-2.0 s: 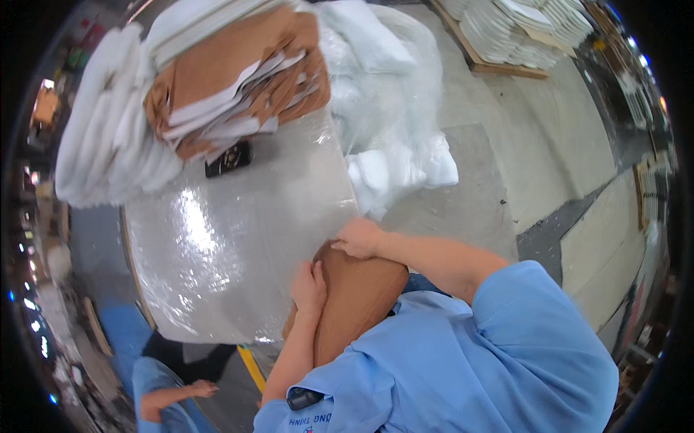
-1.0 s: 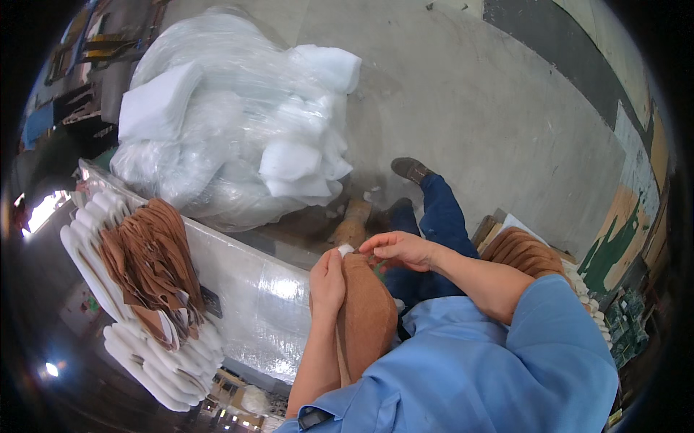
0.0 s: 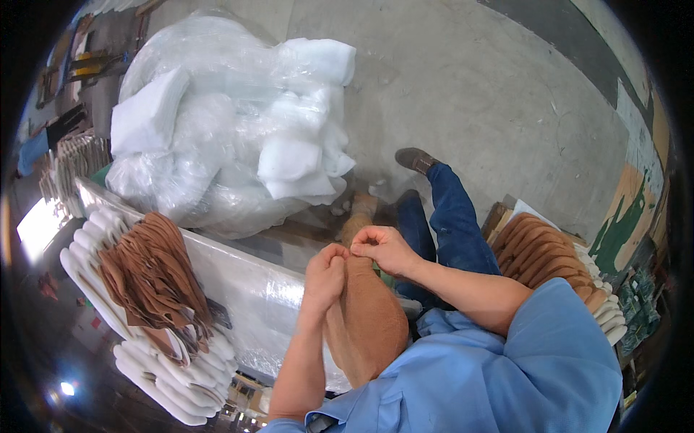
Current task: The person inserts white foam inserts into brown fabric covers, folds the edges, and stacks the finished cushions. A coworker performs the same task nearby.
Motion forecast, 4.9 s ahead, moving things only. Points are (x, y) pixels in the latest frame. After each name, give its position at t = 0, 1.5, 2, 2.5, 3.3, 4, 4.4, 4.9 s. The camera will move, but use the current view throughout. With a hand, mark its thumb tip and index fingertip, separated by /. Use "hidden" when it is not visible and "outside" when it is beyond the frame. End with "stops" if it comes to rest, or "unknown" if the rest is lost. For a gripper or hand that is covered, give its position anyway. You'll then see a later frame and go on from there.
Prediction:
brown fabric-covered cushion: (365, 317) (392, 300) (398, 296) (400, 293) (366, 311) (353, 318) (358, 322) (376, 318)
left hand: (341, 254)/(347, 257) (361, 227)/(362, 242) (357, 232)/(358, 246) (352, 235)/(356, 247) (329, 250)/(337, 252) (333, 331)/(345, 304) (353, 350)/(356, 333) (356, 326)/(339, 320)
right hand: (351, 247)/(353, 249) (378, 235)/(371, 242) (387, 251)/(393, 253) (385, 251)/(395, 252) (371, 215)/(374, 236) (329, 250)/(341, 271) (321, 248)/(336, 255) (321, 284)/(319, 279)

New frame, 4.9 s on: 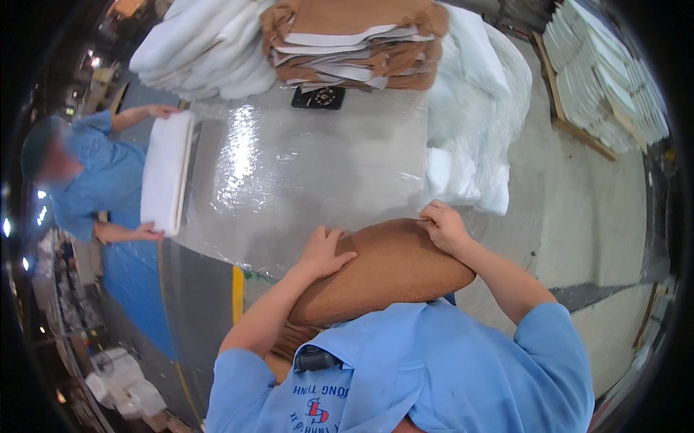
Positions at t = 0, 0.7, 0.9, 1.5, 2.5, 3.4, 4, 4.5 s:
brown fabric-covered cushion: (380, 271) (386, 271) (385, 268) (379, 265) (354, 268) (378, 203) (393, 234) (405, 234)
left hand: (351, 252)/(341, 232) (355, 226)/(348, 232) (357, 227)/(350, 232) (333, 243)/(326, 248) (333, 302)/(331, 292) (367, 189)/(374, 193) (372, 214)/(371, 212) (407, 213)/(399, 217)
right hand: (419, 223)/(421, 220) (416, 201)/(412, 208) (414, 201)/(412, 211) (423, 207)/(422, 215) (363, 307)/(343, 272) (427, 233)/(457, 192) (407, 243)/(407, 233) (411, 237)/(420, 223)

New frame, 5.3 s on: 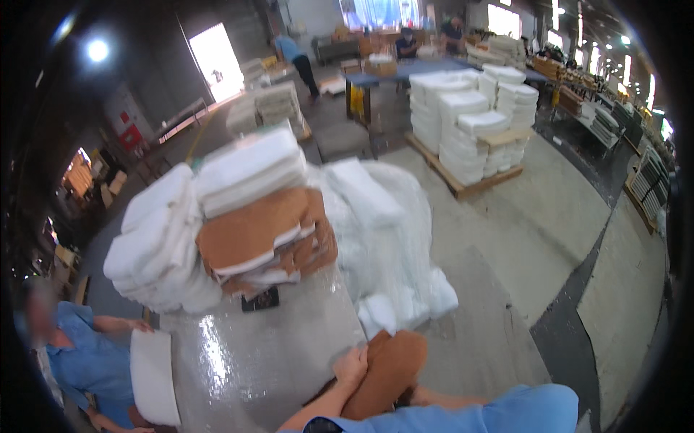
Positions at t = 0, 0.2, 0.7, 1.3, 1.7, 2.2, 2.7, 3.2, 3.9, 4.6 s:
brown fabric-covered cushion: (382, 377) (383, 381) (379, 380) (382, 378) (396, 394) (404, 389) stops
left hand: (367, 346)/(359, 355) (365, 348)/(357, 358) (366, 348)/(362, 354) (367, 347)/(361, 352) (401, 349)/(391, 354) (404, 339)/(399, 347) (404, 342)/(400, 348) (405, 342)/(398, 346) (369, 369)/(365, 376) (366, 374)/(361, 378)
right hand: (389, 371)/(382, 364) (389, 377)/(380, 372) (378, 366)/(368, 363) (380, 364)/(370, 362) (393, 383)/(382, 382) (408, 372)/(391, 371) (406, 374)/(388, 375) (408, 365)/(391, 367) (404, 376)/(388, 383) (400, 374)/(386, 384)

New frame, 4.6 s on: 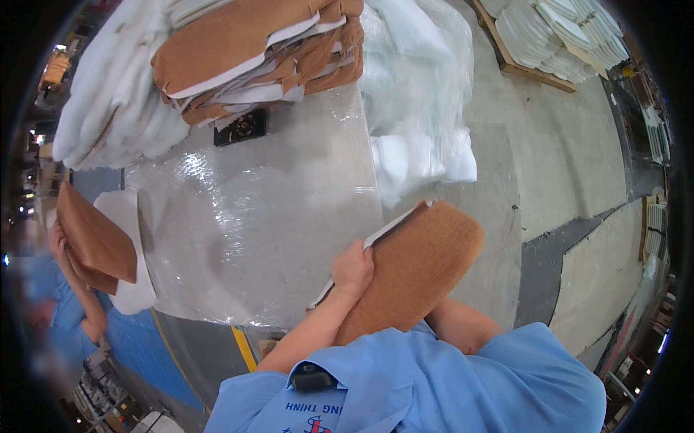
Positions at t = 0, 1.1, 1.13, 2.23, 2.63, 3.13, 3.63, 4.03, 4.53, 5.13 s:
brown fabric-covered cushion: (407, 273) (399, 250) (399, 252) (400, 245) (401, 246) (370, 250) (379, 284) (354, 315) (363, 309) (363, 312)
left hand: (369, 246)/(361, 250) (355, 256)/(350, 256) (355, 256)/(351, 255) (356, 258)/(349, 264) (355, 259)/(346, 265) (344, 257)/(334, 260) (309, 331)/(309, 311) (300, 345)/(295, 327) (299, 336)/(290, 321) (325, 284)/(321, 282)
right hand: (405, 253)/(385, 258) (404, 240)/(387, 241) (403, 240)/(387, 240) (415, 232)/(403, 231) (390, 233)/(378, 236) (441, 135)/(410, 141) (483, 199)/(467, 205) (417, 272)/(426, 249) (402, 247)/(413, 242) (391, 243)/(394, 235)

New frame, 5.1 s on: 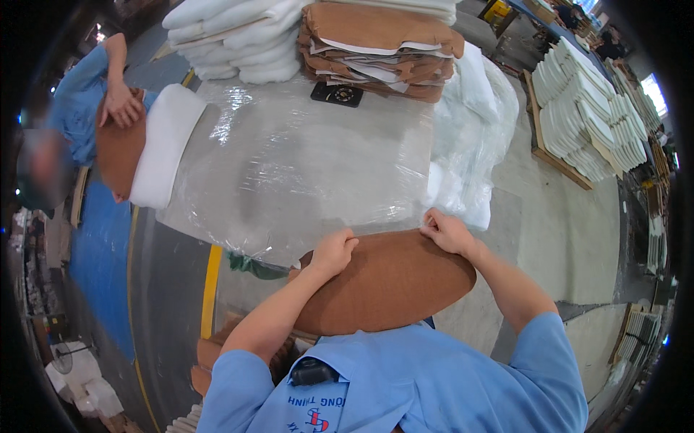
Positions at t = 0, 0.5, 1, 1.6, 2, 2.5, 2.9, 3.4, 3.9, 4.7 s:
left hand: (357, 241)/(352, 241) (363, 235)/(353, 237) (361, 232)/(349, 240) (335, 236)/(326, 243) (337, 234)/(329, 241) (347, 305)/(350, 287) (357, 287)/(357, 265) (315, 287)/(297, 257) (301, 283)/(278, 279) (292, 271)/(287, 283)
right hand: (425, 225)/(428, 222) (411, 228)/(415, 237) (406, 222)/(410, 228) (409, 221)/(415, 224) (413, 221)/(420, 228) (391, 299)/(390, 273) (376, 293)/(380, 263) (427, 264)/(454, 234) (424, 255)/(447, 259) (421, 250)/(431, 269)

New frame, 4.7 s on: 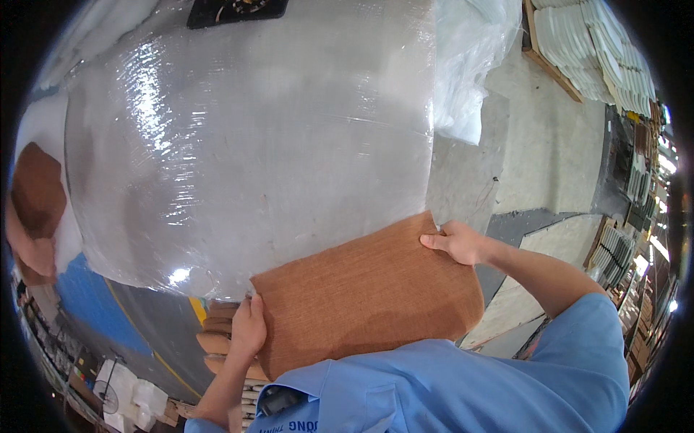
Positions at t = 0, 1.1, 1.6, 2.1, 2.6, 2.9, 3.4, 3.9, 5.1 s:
brown fabric-covered cushion: (363, 298) (355, 297) (355, 295) (360, 298) (345, 270) (348, 260) (347, 264) (345, 282) (419, 217)
left hand: (256, 295)/(256, 299) (270, 326)/(256, 314) (261, 301)/(263, 312) (252, 294)/(262, 304) (225, 271)/(246, 278) (200, 289)/(230, 274) (218, 297)/(238, 282) (242, 334)/(206, 296) (394, 290)/(347, 213)
right hand: (419, 240)/(429, 248) (459, 253)/(464, 255) (452, 233)/(448, 246) (442, 225)/(437, 238) (465, 198)/(433, 208) (475, 206)/(431, 229) (466, 199)/(431, 217) (482, 193)/(445, 194) (425, 54)/(422, 19)

